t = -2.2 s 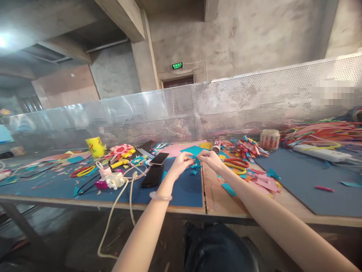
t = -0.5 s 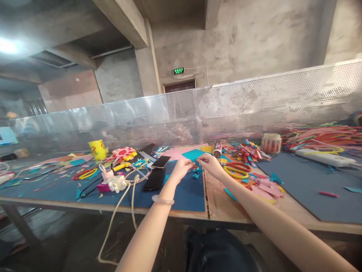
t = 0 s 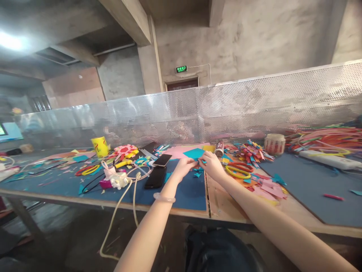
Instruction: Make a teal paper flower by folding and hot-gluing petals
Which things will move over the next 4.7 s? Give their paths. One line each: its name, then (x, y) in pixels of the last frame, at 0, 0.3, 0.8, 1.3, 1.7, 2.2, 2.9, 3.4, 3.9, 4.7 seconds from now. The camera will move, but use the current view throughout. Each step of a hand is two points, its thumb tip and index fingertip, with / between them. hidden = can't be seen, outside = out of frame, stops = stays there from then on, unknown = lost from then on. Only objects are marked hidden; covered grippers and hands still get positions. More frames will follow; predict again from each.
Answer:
small folded teal paper petal: (197, 160) (197, 159) (197, 159) (197, 160) (197, 160) (198, 160) (197, 160) (197, 161) (199, 160) (198, 171)
left hand: (199, 163)/(199, 165) (197, 161)/(198, 163) (196, 160)/(196, 162) (195, 160)/(197, 161) (194, 160)/(197, 160) (196, 160)/(198, 161) (199, 160)/(198, 162) (196, 158)/(198, 163) (179, 166)/(177, 167) (188, 155)/(187, 156)
right hand: (199, 160)/(198, 163) (199, 161)/(194, 160) (200, 158)/(197, 160) (199, 159)/(196, 160) (199, 160)/(195, 159) (202, 160)/(195, 158) (198, 159)/(199, 163) (198, 160)/(197, 163) (199, 159)/(198, 159) (197, 172)/(199, 174)

